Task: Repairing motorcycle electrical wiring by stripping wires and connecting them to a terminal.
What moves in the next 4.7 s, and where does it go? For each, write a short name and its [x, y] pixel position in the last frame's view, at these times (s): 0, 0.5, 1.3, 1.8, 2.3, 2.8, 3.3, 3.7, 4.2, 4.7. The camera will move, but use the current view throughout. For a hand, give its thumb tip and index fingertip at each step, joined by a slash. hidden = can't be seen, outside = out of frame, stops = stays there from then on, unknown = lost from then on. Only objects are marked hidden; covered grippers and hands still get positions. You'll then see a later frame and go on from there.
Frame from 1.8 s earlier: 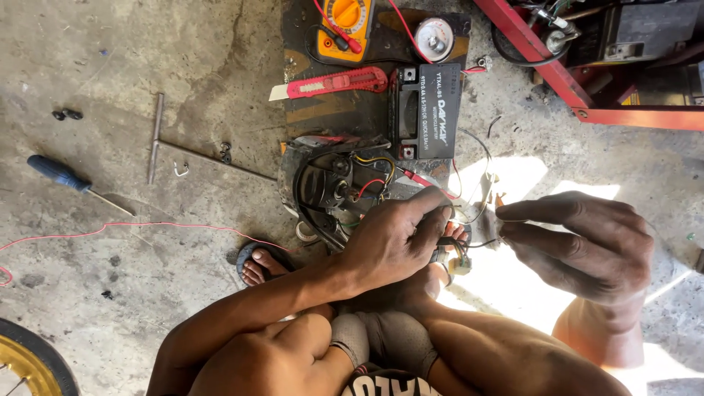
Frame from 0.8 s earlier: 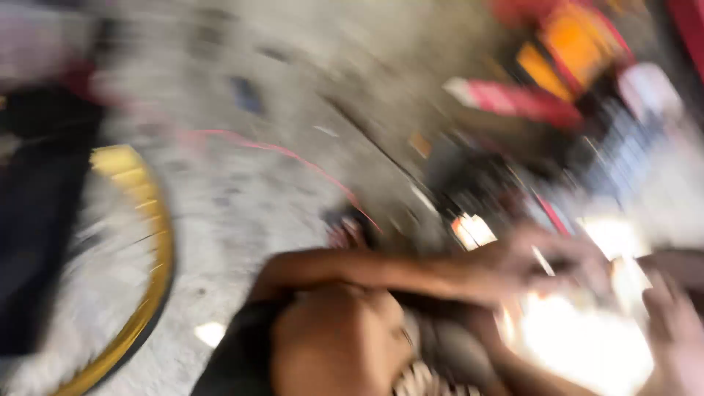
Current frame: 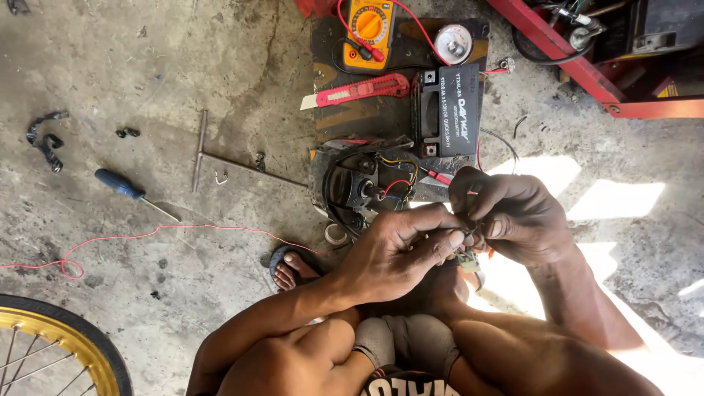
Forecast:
wiring harness with white connector: [466, 251] [462, 253] [456, 244] [417, 228] [382, 220] [401, 236] [398, 231] [395, 219] [398, 224] [400, 229]
left hand: [462, 234]/[469, 245] [459, 235]/[464, 246] [444, 230]/[458, 235] [386, 214]/[399, 196] [353, 226]/[365, 193] [377, 227]/[380, 208] [380, 231]/[389, 220] [368, 224]/[376, 221] [383, 235]/[388, 234] [383, 237]/[383, 241]
right hand: [488, 230]/[476, 227] [481, 221]/[474, 222] [476, 211]/[467, 216] [436, 216]/[444, 209] [399, 228]/[401, 214] [405, 224]/[403, 224] [408, 229]/[409, 219] [418, 232]/[425, 210] [414, 234]/[416, 224] [410, 242]/[419, 240]

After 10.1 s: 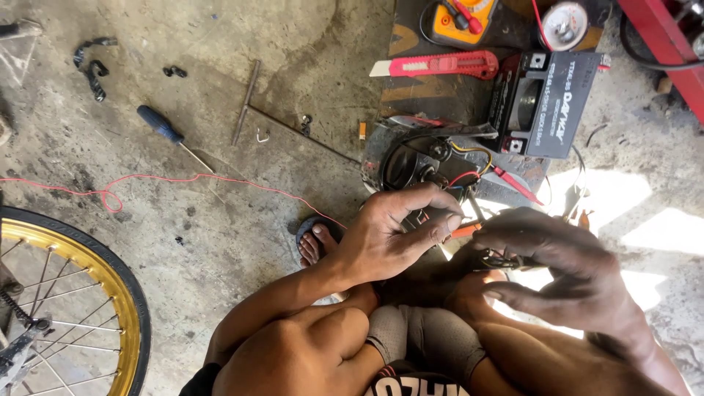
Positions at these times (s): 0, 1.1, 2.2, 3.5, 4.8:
wiring harness with white connector: [493, 255] [510, 236] [494, 232] [500, 237] [505, 237]
left hand: [454, 221]/[460, 223] [466, 229]/[471, 223] [474, 227]/[473, 229] [471, 231]/[467, 238] [474, 234]/[474, 241]
right hand: [491, 283]/[484, 243] [506, 242]/[512, 242] [503, 243]/[509, 244] [486, 243]/[487, 238] [495, 240]/[497, 233]

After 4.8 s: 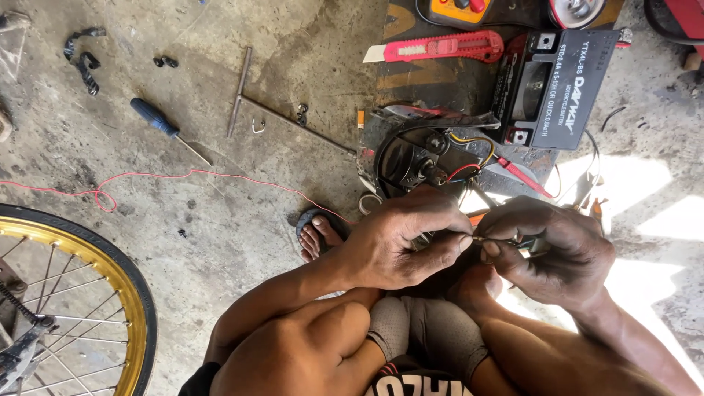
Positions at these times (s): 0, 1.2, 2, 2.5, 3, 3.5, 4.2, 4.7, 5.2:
wiring harness with white connector: [500, 241] [487, 233] [498, 233] [498, 230] [499, 235] [494, 234] [496, 236] [496, 225] [509, 243]
left hand: [466, 238]/[465, 246] [463, 231]/[463, 229] [471, 230]/[469, 230] [470, 223]/[468, 227] [471, 227]/[467, 238] [466, 228]/[469, 227] [474, 230]/[474, 233] [473, 226]/[475, 229] [467, 217]/[463, 226]
right hand: [490, 242]/[493, 234] [484, 237]/[489, 233] [486, 236]/[485, 231] [491, 237]/[495, 224] [492, 238]/[499, 238] [490, 245]/[498, 242] [493, 244]/[502, 249] [491, 241]/[500, 239] [539, 241]/[545, 237]

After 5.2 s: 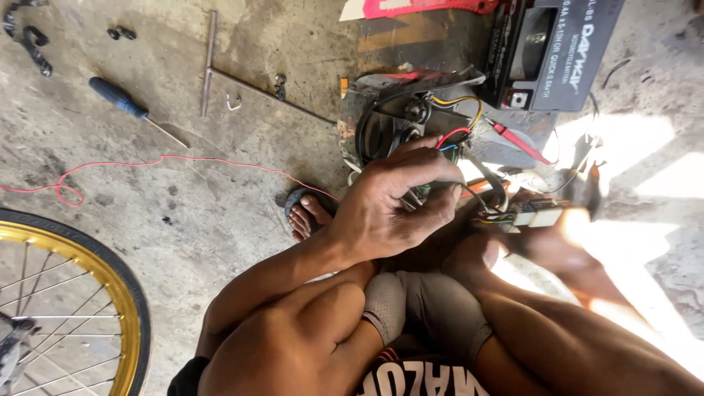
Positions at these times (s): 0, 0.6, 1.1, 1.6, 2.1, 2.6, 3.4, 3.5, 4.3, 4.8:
wiring harness with white connector: [508, 216] [479, 230] [481, 226] [454, 232] [446, 239] [460, 237] [459, 245] [461, 245] [469, 242] [478, 232]
pliers with dark handles: [586, 185] [586, 185] [586, 185] [578, 177] [657, 209] [538, 181] [535, 192] stops
left hand: [460, 189]/[457, 199] [434, 207]/[424, 222] [440, 194]/[441, 202] [425, 213]/[402, 225] [420, 216]/[396, 232] [433, 211]/[396, 229] [439, 216]/[397, 231] [439, 220]/[407, 246] [439, 215]/[407, 231] [448, 208]/[414, 224]
right hand: [537, 205]/[544, 200] [488, 235]/[473, 221] [513, 227]/[499, 215] [566, 205]/[613, 166] [628, 197]/[674, 195] [565, 155]/[585, 149] [563, 173]/[579, 156] [554, 168]/[567, 169] [546, 147]/[552, 175] [541, 167]/[556, 177]

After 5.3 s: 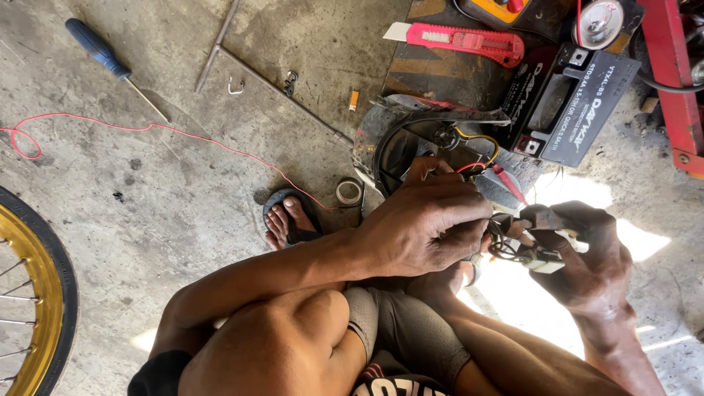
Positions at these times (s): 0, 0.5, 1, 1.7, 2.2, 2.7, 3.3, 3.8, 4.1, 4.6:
wiring harness with white connector: [517, 253] [510, 272] [506, 271] [505, 267] [509, 268] [527, 266] [530, 267] [532, 267] [542, 272] [545, 272]
pliers with dark handles: [541, 228] [542, 232] [539, 234] [540, 235] [545, 237] [548, 239] [541, 241] [536, 238] [535, 239] [525, 240]
left hand: [487, 228]/[451, 236] [492, 249]/[466, 260] [486, 240]/[467, 253] [478, 238]/[464, 256] [491, 246]/[475, 258] [501, 243]/[505, 237] [502, 242]/[508, 233] [504, 239]/[509, 227] [511, 245]/[515, 230] [512, 241]/[515, 236]
right hand: [513, 230]/[543, 225] [538, 199]/[545, 218] [535, 200]/[552, 212] [528, 206]/[540, 212] [532, 205]/[548, 210] [527, 205]/[542, 215] [516, 231]/[543, 207] [529, 232]/[540, 204] [502, 234]/[525, 219] [506, 243]/[536, 222]

